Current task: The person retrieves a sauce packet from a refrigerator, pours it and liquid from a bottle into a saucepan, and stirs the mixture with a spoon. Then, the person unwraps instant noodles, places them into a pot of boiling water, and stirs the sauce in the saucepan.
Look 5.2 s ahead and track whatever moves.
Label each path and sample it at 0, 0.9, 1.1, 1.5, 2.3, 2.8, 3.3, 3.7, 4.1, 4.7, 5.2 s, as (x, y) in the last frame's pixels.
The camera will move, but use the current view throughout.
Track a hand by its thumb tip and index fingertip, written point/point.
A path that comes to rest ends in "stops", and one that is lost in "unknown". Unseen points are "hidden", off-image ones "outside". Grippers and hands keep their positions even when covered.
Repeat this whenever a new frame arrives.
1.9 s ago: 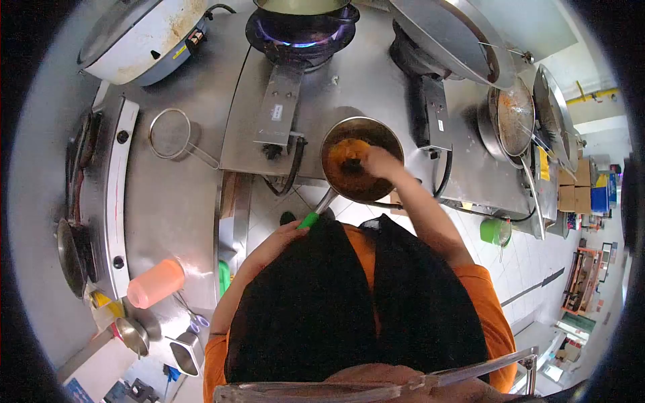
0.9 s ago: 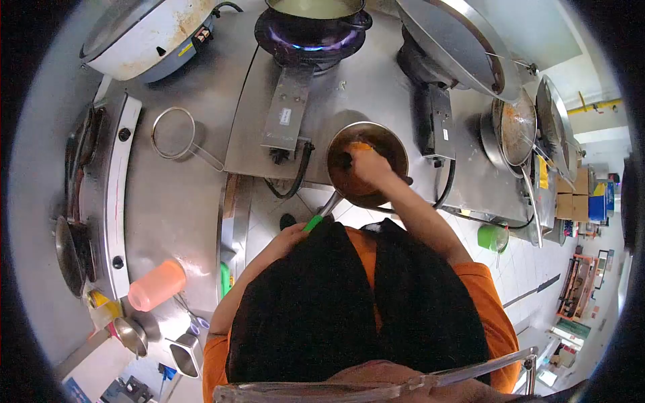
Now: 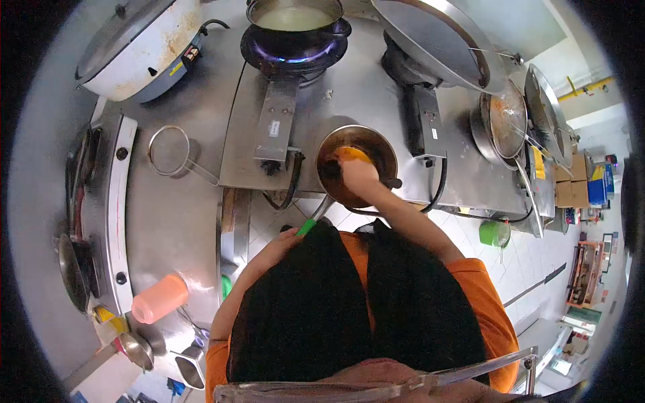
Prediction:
steel saucepan with green handle: (357, 166) (361, 167) (363, 167) (362, 166) (342, 172) (347, 182) (355, 166) stops
metal spoon: (359, 174) (352, 163) (359, 157) (353, 160) (342, 168) (353, 162) (373, 171) (377, 177) (371, 157) (368, 170) (358, 160)
left hand: (302, 237)/(310, 235) (323, 205)/(326, 199) (324, 203)/(327, 197) (299, 218)/(303, 211) (315, 233)/(319, 231) (316, 246)/(324, 246) (315, 243)/(318, 238) (307, 239)/(314, 235) (305, 237)/(311, 233) (305, 235)/(312, 230) (309, 236)/(318, 225)
right hand: (341, 172)/(343, 171) (352, 167)/(352, 166) (354, 161)/(355, 157) (347, 187)/(350, 186) (336, 169)/(334, 160) (346, 165)/(337, 158) (361, 169)/(360, 162) (360, 179)/(361, 174) (366, 155)/(370, 154) (360, 166)/(365, 163) (353, 162)/(355, 165)

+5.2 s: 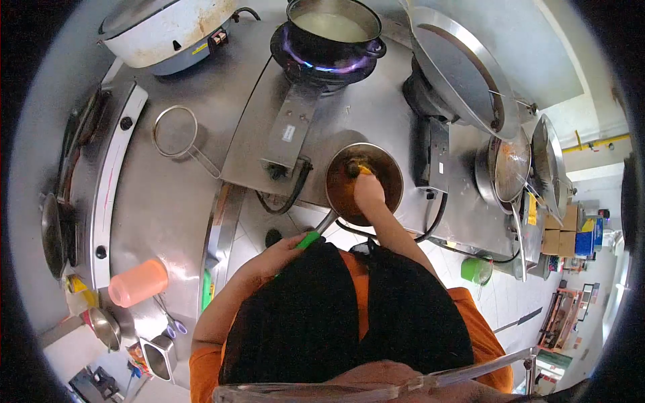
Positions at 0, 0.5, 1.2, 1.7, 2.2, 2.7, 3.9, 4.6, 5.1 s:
metal spoon: (365, 181) (375, 192) (359, 197) (374, 179) (365, 189) (375, 186) (374, 174) (387, 179) (378, 175)
right hand: (360, 182)/(361, 185) (371, 201)/(364, 200) (354, 191)/(352, 188) (369, 187)/(358, 182) (360, 183)/(357, 182) (366, 194)/(358, 190) (364, 177)/(355, 173) (380, 181)/(375, 179) (372, 169)/(369, 167)

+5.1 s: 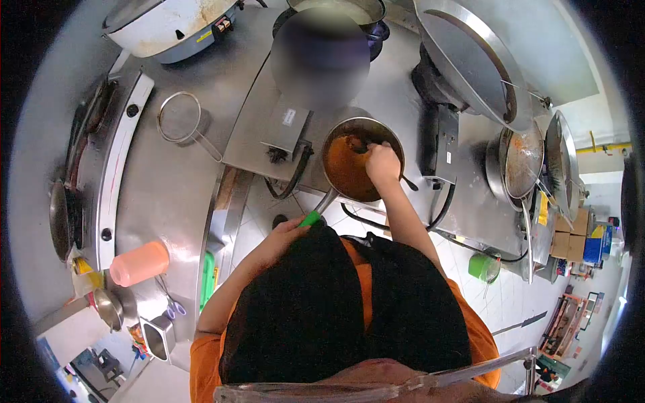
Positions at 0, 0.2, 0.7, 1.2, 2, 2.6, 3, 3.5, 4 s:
metal spoon: (381, 161) (372, 172) (364, 169) (363, 160) (370, 164) (377, 177) (371, 157) (372, 178) (370, 159)
right hand: (374, 155)/(371, 153) (362, 168)/(362, 172) (355, 165)/(354, 163) (359, 158)/(358, 155) (361, 162)/(353, 157) (366, 180)/(357, 176) (363, 157)/(354, 152) (361, 178)/(354, 174) (356, 156)/(356, 156)

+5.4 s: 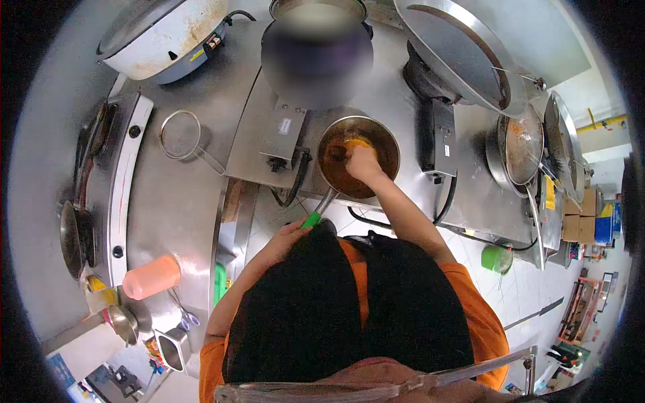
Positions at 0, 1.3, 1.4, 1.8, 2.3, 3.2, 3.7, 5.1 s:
metal spoon: (355, 157) (372, 164) (371, 177) (378, 161) (383, 172) (370, 168) (379, 172) (371, 169)
right hand: (352, 162)/(350, 158) (363, 162)/(362, 159) (361, 175)/(359, 173) (366, 162)/(366, 160) (373, 173)/(372, 170) (363, 167)/(363, 167) (368, 166)/(367, 164) (358, 171)/(353, 169)

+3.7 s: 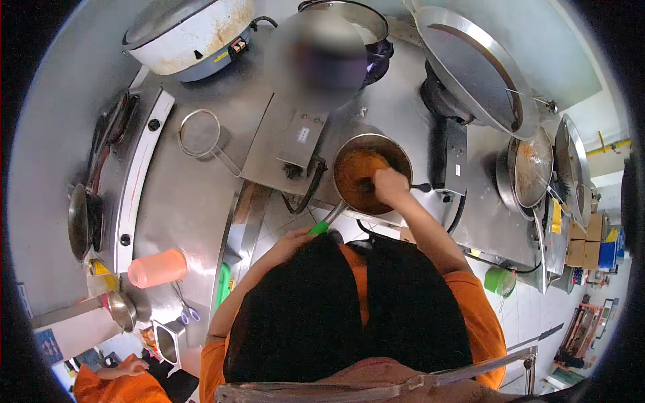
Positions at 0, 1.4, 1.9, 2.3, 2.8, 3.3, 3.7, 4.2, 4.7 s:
metal spoon: (391, 186) (383, 183) (402, 179) (381, 177) (380, 183) (389, 172) (400, 177) (399, 183) (396, 181)
right hand: (381, 180)/(380, 178) (371, 184)/(365, 182) (391, 179)/(391, 180) (369, 173)/(369, 171) (370, 177)/(372, 177) (380, 172)/(376, 168) (390, 170)/(391, 171) stops

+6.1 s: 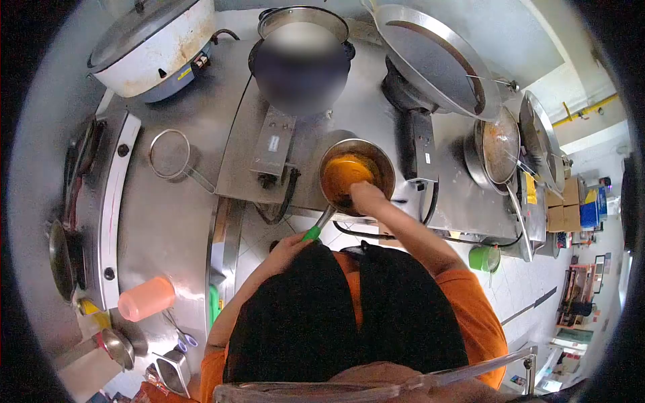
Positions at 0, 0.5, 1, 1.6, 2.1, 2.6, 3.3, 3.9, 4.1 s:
metal spoon: (367, 199) (383, 181) (375, 177) (376, 179) (375, 162) (380, 166) stops
left hand: (310, 241)/(316, 235) (310, 241)/(317, 238) (308, 242)/(314, 236) (306, 240)/(313, 235) (310, 240)/(317, 235) (307, 239)/(314, 231) (259, 184)/(262, 184) (267, 185)/(260, 185) (265, 186)/(259, 185)
right hand: (358, 198)/(358, 198) (375, 177)/(375, 177) (366, 175)/(366, 176) (365, 180)/(365, 178) (362, 171)/(362, 168) (370, 173)/(371, 172) stops

